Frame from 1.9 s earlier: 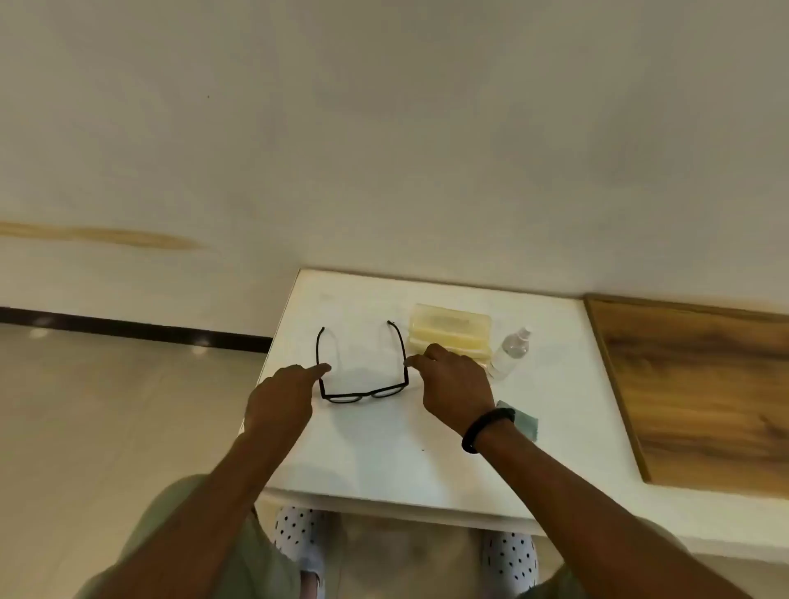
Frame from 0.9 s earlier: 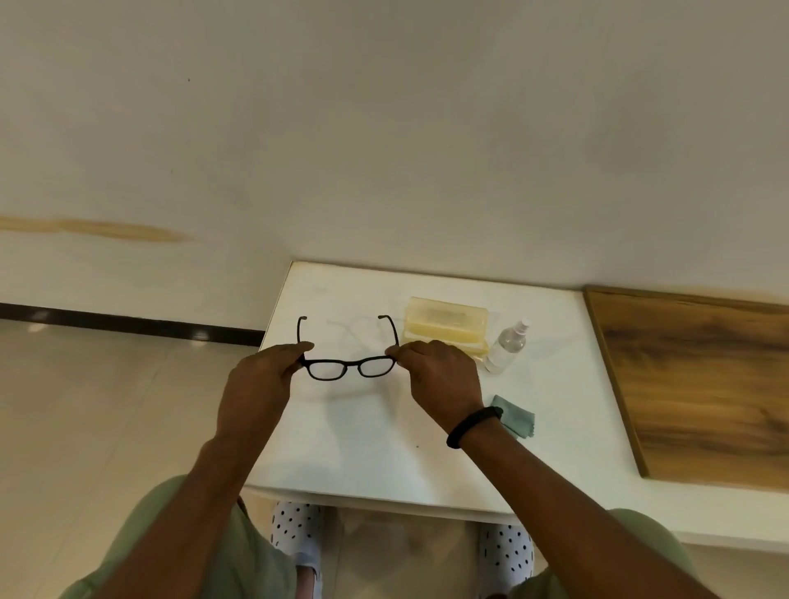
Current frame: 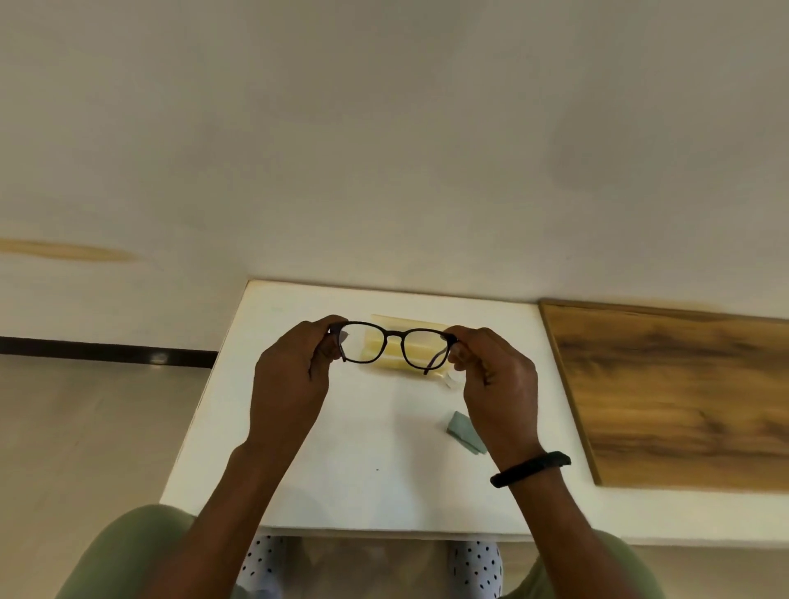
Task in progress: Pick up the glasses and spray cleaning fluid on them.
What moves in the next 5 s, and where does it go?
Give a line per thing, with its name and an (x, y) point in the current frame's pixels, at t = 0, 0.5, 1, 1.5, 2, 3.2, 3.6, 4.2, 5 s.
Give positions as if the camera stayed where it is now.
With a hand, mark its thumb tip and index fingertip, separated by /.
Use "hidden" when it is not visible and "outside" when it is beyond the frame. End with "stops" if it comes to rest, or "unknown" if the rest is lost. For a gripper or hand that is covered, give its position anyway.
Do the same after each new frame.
black-framed glasses: (393, 338) (399, 345) (378, 324) (380, 323) (386, 327) (408, 341) (404, 339) (392, 332) (391, 339)
small clear spray bottle: (451, 374) (451, 374) (451, 374) (467, 349) (468, 346) (386, 389) (384, 395) (419, 373) (445, 364)
left hand: (330, 333)/(342, 318) (325, 343)/(344, 326) (310, 337)/(321, 321) (313, 334)/(328, 322) (316, 335)/(332, 323) (340, 345)/(346, 328) (334, 344)/(343, 328) (322, 341)/(333, 320) (320, 340)/(334, 320)
right hand: (473, 354)/(448, 332) (479, 351)/(459, 330) (444, 381)/(497, 336) (445, 376)/(477, 330) (458, 362)/(493, 318) (356, 408)/(379, 344) (353, 415)/(374, 351) (396, 390)/(426, 337) (419, 379)/(454, 326)

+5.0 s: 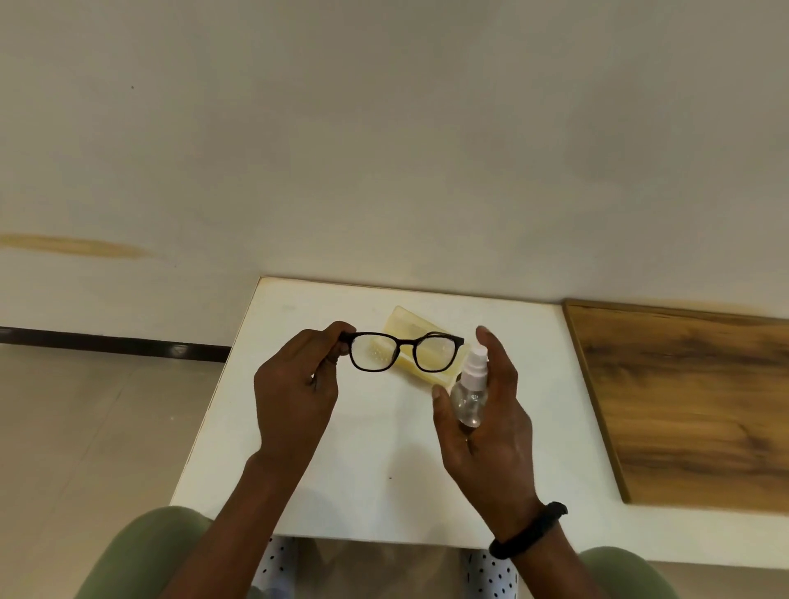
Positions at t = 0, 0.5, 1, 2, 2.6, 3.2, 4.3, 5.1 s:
black-framed glasses: (406, 346) (404, 370) (410, 371) (429, 375) (399, 325) (424, 334) (412, 331) (405, 326)
small clear spray bottle: (470, 393) (466, 393) (463, 392) (488, 412) (429, 405) (402, 417) (458, 390) (481, 390)
left hand: (330, 345)/(345, 325) (369, 363)/(383, 342) (389, 367)/(395, 340) (411, 377)/(421, 371) (324, 331)/(326, 319) (355, 352)/(353, 330) (343, 339)/(341, 322) (338, 337)/(335, 321)
right hand: (435, 391)/(476, 335) (450, 387)/(457, 384) (453, 383)/(463, 389) (451, 384)/(456, 381) (401, 414)/(428, 372) (367, 426)/(388, 370) (428, 388)/(457, 343) (455, 397)/(482, 342)

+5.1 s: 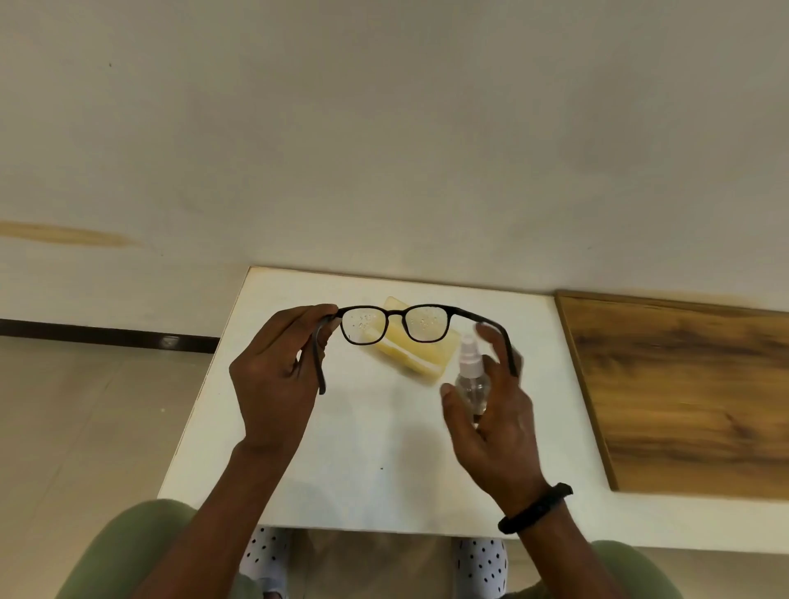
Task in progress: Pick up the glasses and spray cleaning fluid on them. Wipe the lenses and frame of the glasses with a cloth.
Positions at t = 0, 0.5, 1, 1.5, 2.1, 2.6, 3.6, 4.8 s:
black-framed glasses: (396, 316) (405, 325) (414, 336) (416, 336) (416, 339) (413, 338) (425, 353) (433, 354)
small clear spray bottle: (472, 380) (527, 359) (515, 362) stops
small blue-green cloth: (483, 434) (483, 434) (483, 434) (483, 434) (467, 429) (463, 429) (418, 369) (425, 360)
left hand: (328, 328)/(325, 311) (337, 331)/(336, 317) (350, 339)/(349, 323) (352, 335)/(351, 323) (352, 336)/(353, 324) (349, 337)/(348, 323) (374, 356)/(371, 337) (385, 359)/(382, 342)
right hand: (445, 388)/(473, 333) (517, 351)/(530, 341) (502, 353)/(517, 345) (538, 393)/(534, 397) (474, 424)/(480, 424) (463, 425)/(461, 407) (426, 374)/(420, 359) (435, 368)/(427, 359)

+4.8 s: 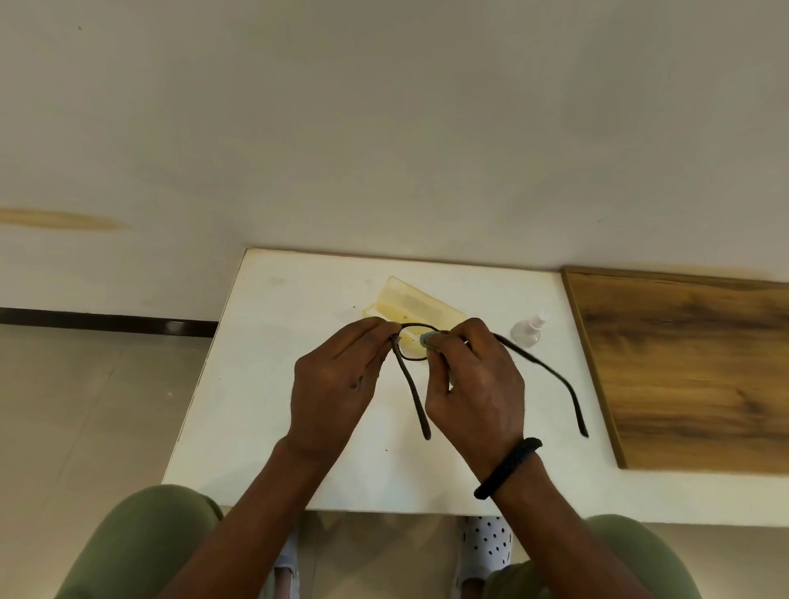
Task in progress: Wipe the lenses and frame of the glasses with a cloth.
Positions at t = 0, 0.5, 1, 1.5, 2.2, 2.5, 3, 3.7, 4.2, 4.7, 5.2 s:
black-framed glasses: (438, 335) (444, 336) (425, 325) (435, 329) (427, 323) (425, 320) (427, 326) (424, 318) (451, 325) (435, 314) (409, 308)
small blue-green cloth: (429, 341) (409, 338) (443, 334) (464, 330) (466, 331) (454, 326) (461, 335) (452, 340) (413, 337) (424, 328) (422, 322)
left hand: (387, 340)/(384, 322) (390, 343)/(384, 323) (365, 330)/(364, 314) (373, 332)/(371, 315) (360, 329)/(363, 313) (359, 328)/(361, 310) (363, 327)/(368, 315) (370, 325)/(368, 317) (390, 340)/(384, 325) (408, 336)/(393, 322) (398, 324)/(391, 311)
right hand: (439, 348)/(431, 340) (425, 351)/(411, 333) (444, 341)/(440, 334) (464, 332)/(460, 324) (470, 334)/(464, 327) (457, 332)/(451, 313) (467, 340)/(458, 335) (466, 337)/(449, 331) (421, 347)/(421, 313) (426, 335)/(426, 321) (421, 344)/(410, 320)

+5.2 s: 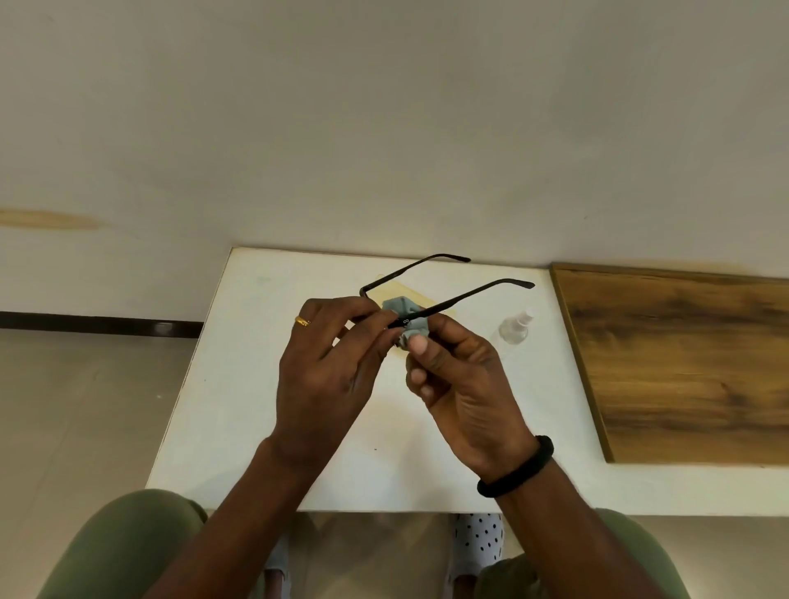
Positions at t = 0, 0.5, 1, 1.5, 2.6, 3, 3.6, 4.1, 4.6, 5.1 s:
black-framed glasses: (394, 306) (396, 310) (398, 308) (400, 310) (387, 327) (369, 350) (360, 310) (402, 310) (409, 323) (402, 322)
small blue-green cloth: (406, 320) (426, 330) (465, 308) (534, 289) (425, 341) (427, 358) (456, 327) (415, 331) (431, 344) (486, 312)
left hand: (383, 323)/(376, 309) (397, 339)/(389, 322) (393, 331)/(387, 315) (390, 330)/(386, 317) (348, 302)/(354, 290) (324, 314)/(340, 318) (301, 288)/(303, 278) (376, 325)/(373, 309) (405, 348)/(403, 337) (385, 329)/(385, 318)
right hand: (407, 342)/(395, 318) (420, 333)/(414, 326) (470, 310)/(462, 306) (540, 293)/(535, 294) (423, 350)/(413, 343) (425, 369)/(414, 364) (452, 334)/(444, 327) (422, 343)/(406, 318) (428, 341)/(420, 340) (489, 308)/(485, 307)

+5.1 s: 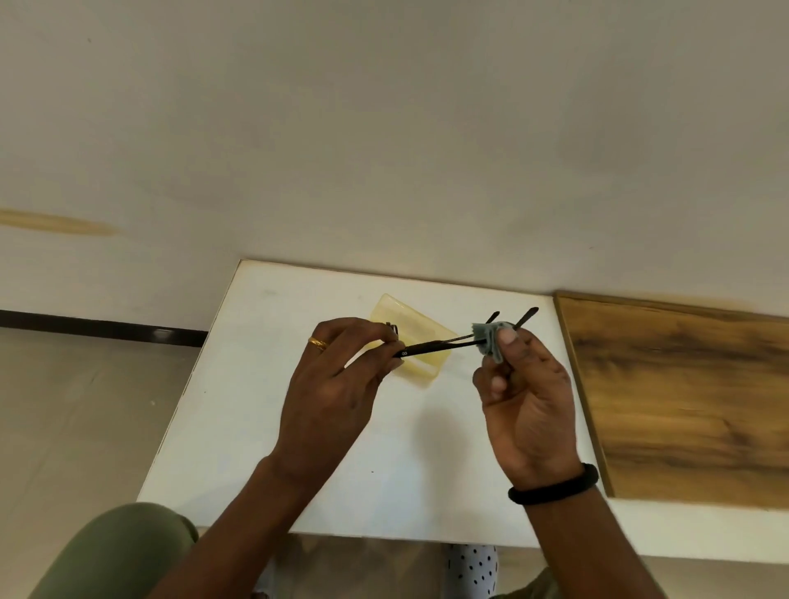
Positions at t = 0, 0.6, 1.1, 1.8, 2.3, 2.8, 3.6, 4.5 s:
black-framed glasses: (407, 345) (396, 334) (407, 345) (407, 348) (381, 343) (379, 362) (424, 355) (425, 352)
small blue-green cloth: (491, 340) (495, 329) (416, 363) (504, 336) (491, 338) (393, 376) (437, 359) (460, 349)
left hand: (390, 351)/(391, 340) (374, 341)/(376, 326) (388, 352)/(386, 344) (380, 354)/(387, 337) (359, 335)/(358, 324) (357, 332)/(351, 329) (340, 347)/(374, 322) (346, 338)/(356, 322)
right hand: (494, 336)/(490, 334) (504, 334)/(493, 331) (416, 367)/(409, 352) (515, 334)/(505, 330) (495, 340)/(489, 330) (390, 382)/(387, 361) (449, 357)/(439, 349) (458, 347)/(453, 335)

